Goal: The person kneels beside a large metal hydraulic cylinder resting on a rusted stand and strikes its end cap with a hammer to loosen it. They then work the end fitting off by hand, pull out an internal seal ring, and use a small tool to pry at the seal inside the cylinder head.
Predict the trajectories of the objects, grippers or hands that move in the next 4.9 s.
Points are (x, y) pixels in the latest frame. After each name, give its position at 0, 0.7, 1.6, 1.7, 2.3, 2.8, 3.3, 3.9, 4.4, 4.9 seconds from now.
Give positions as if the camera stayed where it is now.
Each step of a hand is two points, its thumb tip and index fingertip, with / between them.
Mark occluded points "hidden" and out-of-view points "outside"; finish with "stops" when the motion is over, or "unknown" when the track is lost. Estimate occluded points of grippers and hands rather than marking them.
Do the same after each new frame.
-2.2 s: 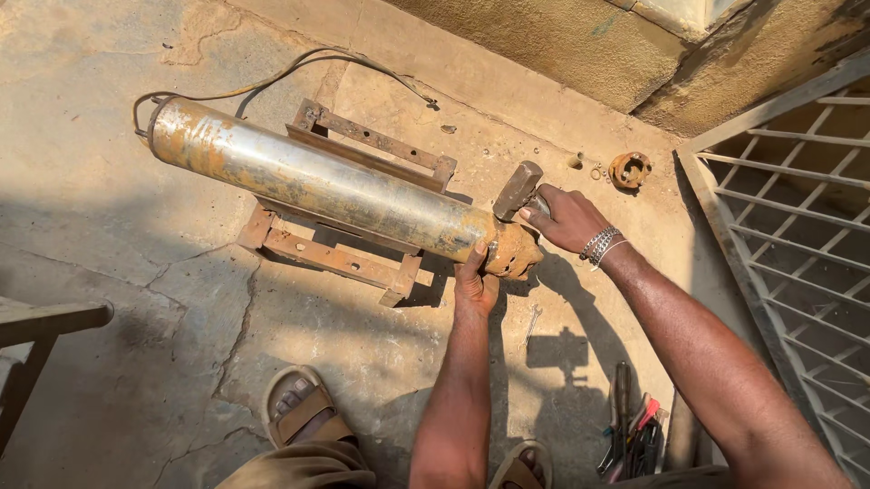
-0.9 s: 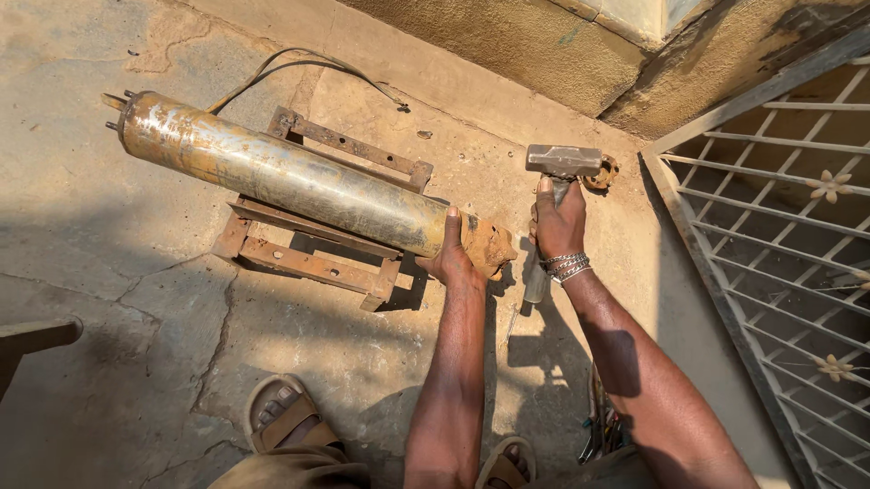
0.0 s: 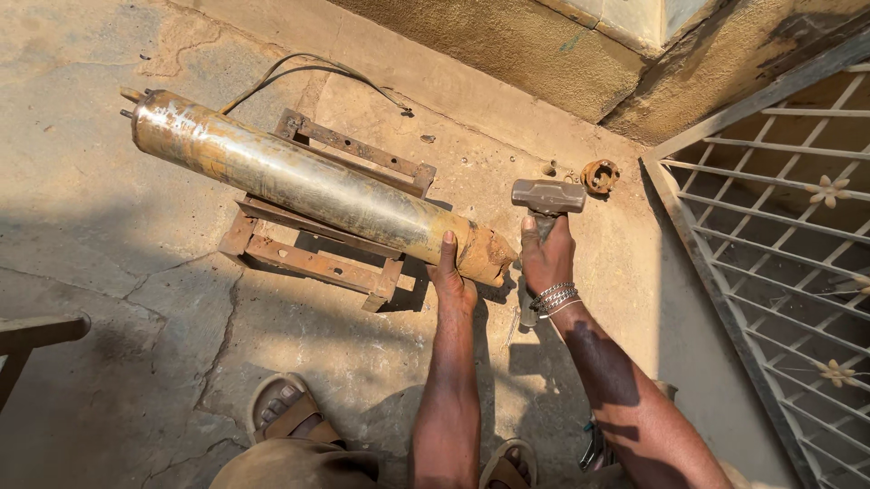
short-handled steel sledge hammer: (544, 224) (518, 225) (511, 236) (522, 253) (518, 251) (529, 223) (504, 230) (507, 227) (525, 234) (531, 214)
left hand: (448, 226)/(432, 217) (453, 207)/(436, 206) (449, 208)/(439, 205) (442, 215)/(444, 200) (441, 213)/(440, 207) (448, 205)/(436, 207) (439, 218)/(440, 203) (454, 225)/(451, 205) (449, 212)/(433, 210) (449, 212)/(450, 205)
right hand: (520, 219)/(535, 215) (505, 239)/(522, 229) (493, 250)/(509, 235) (499, 248)/(514, 222) (499, 236)/(510, 219) (508, 227)/(524, 221) (496, 250)/(511, 230) (499, 253)/(511, 242) (515, 223)/(526, 212) (512, 226)/(525, 220)

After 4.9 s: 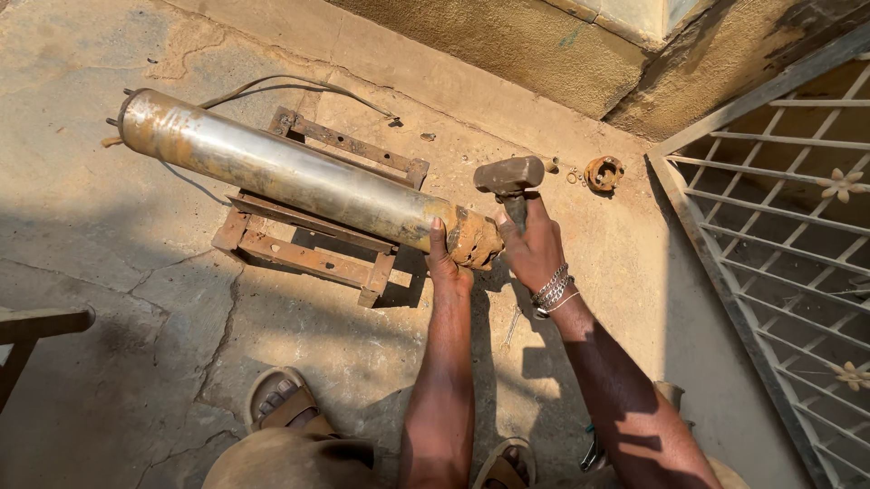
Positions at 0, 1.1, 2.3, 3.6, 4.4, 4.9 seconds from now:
short-handled steel sledge hammer: (515, 206) (501, 222) (488, 228) (497, 222) (503, 235) (506, 222)
left hand: (433, 207)/(438, 200) (440, 216)/(433, 198) (423, 219)/(432, 202) (415, 224)/(431, 205) (432, 210)/(419, 202) (426, 217)/(427, 204)
right hand: (496, 219)/(510, 213) (495, 236)/(509, 219) (497, 223)/(512, 209) (483, 240)/(494, 237) (493, 224)/(499, 212) (492, 233)/(498, 231)

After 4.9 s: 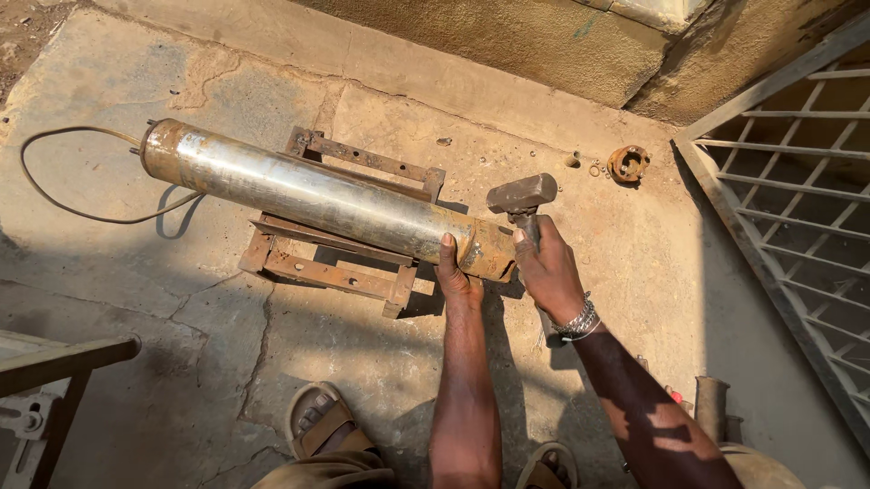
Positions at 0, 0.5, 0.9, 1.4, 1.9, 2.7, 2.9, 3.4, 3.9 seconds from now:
short-handled steel sledge hammer: (527, 224) (512, 245) (534, 215) (514, 226) (547, 225) (510, 218) (524, 238) (536, 236) (582, 281)
left hand: (445, 226)/(445, 210) (444, 233)/(445, 214) (449, 222)/(432, 230) (450, 215)/(428, 243) (440, 226)/(445, 210) (450, 224)/(433, 225) (434, 238)/(444, 221) (460, 228)/(439, 223) (474, 234)/(453, 222)
right hand: (514, 236)/(519, 234) (509, 252)/(519, 241) (517, 232)/(524, 228) (511, 236)/(524, 232) (523, 226)/(528, 214) (499, 241)/(508, 245) (517, 228)/(525, 221) (523, 256)/(524, 255) (566, 273)/(561, 271)

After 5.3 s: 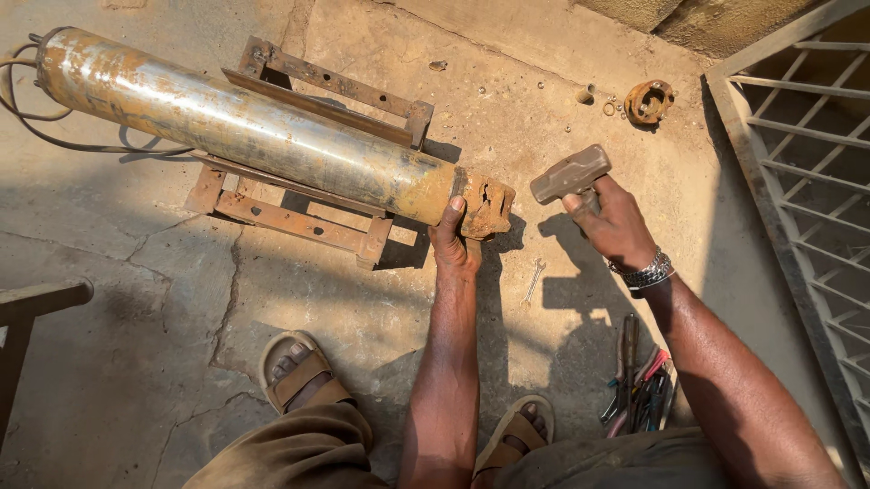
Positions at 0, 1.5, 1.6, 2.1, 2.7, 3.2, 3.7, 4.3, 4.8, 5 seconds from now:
short-handled steel sledge hammer: (586, 197) (576, 217) (616, 208) (551, 241) (600, 244) (550, 277) (563, 289) (578, 302) stops
left hand: (456, 194)/(445, 173) (455, 196)/(463, 165) (451, 198)/(454, 165) (452, 198)/(468, 163) (449, 200)/(467, 164) (482, 255)/(477, 231) (453, 262)/(440, 243) (379, 199)/(346, 164) (463, 146)/(431, 152) (462, 165)/(426, 168)
right hand: (562, 204)/(568, 181) (540, 225)/(557, 198) (601, 193)/(598, 198) (533, 246)/(555, 233) (591, 218)/(587, 219) (536, 284)/(553, 268) (545, 273)/(558, 251) (403, 259)/(390, 234) (499, 245)/(502, 224) (557, 288)/(603, 280)

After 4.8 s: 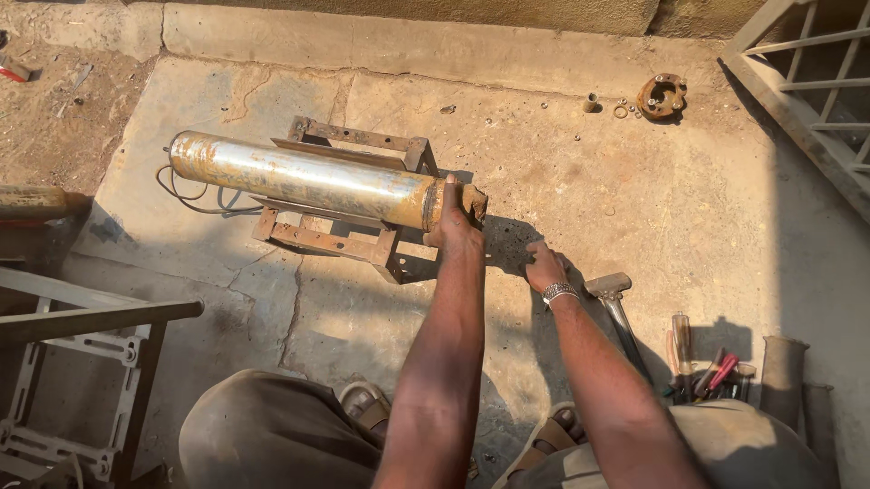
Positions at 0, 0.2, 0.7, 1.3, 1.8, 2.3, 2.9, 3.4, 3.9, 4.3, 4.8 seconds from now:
short-handled steel sledge hammer: (616, 312) (616, 312) (606, 278) (492, 156) (540, 87) (495, 157) (508, 131) (510, 116) (487, 164) (501, 145) (529, 101)
large rusty steel cylinder with end cap and cable: (324, 182) (326, 189) (332, 191) (341, 186) (335, 187) stops
left hand: (446, 166)/(432, 179) (452, 183)/(432, 192) (456, 217)/(456, 189) (460, 185)/(449, 186) (448, 194)/(443, 175) (455, 182)/(439, 193) (458, 190)/(430, 200) (453, 199)/(440, 180) (458, 187)/(434, 193) (453, 203)/(451, 176) (457, 187)/(437, 189)
right hand: (523, 258)/(527, 238) (596, 296)/(647, 284) (600, 270)/(607, 277) (513, 151)/(517, 137) (531, 125)/(544, 110) (522, 156)/(517, 130) (520, 137)/(531, 111) (523, 151)/(524, 126) (515, 160)/(514, 132) (523, 169)/(521, 142) (523, 134)/(535, 107)

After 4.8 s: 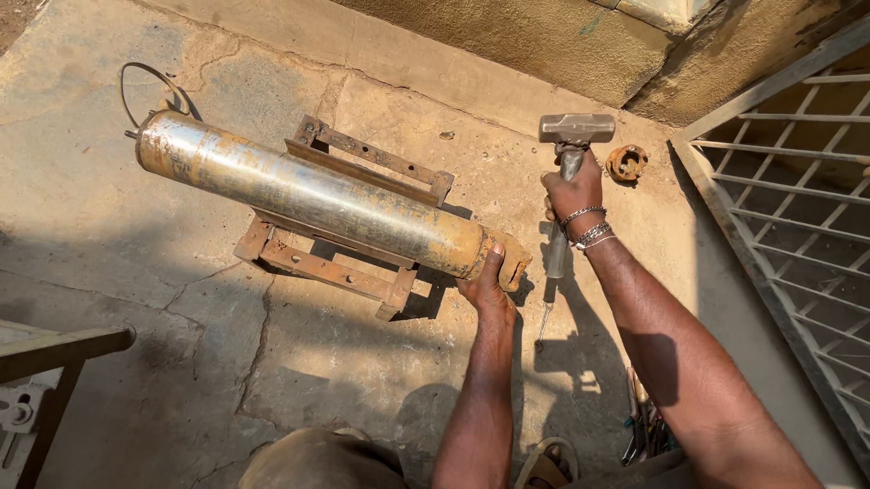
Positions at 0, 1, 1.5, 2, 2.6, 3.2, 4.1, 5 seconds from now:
short-handled steel sledge hammer: (571, 163) (582, 143) (521, 205) (575, 166) (556, 170) (530, 210) (580, 168) (544, 194)
left hand: (498, 233)/(458, 227) (490, 241)/(463, 216) (501, 229)/(458, 228) (497, 244)/(467, 215) (497, 242)/(462, 229) (487, 291)/(456, 312) (501, 236)/(455, 245) (495, 243)/(462, 236)
right hand: (544, 187)/(555, 164) (551, 173)/(564, 147) (537, 220)/(528, 188) (549, 196)/(562, 175) (544, 201)/(546, 173) (541, 226)/(535, 194) (554, 197)/(566, 178) (540, 222)/(540, 192)

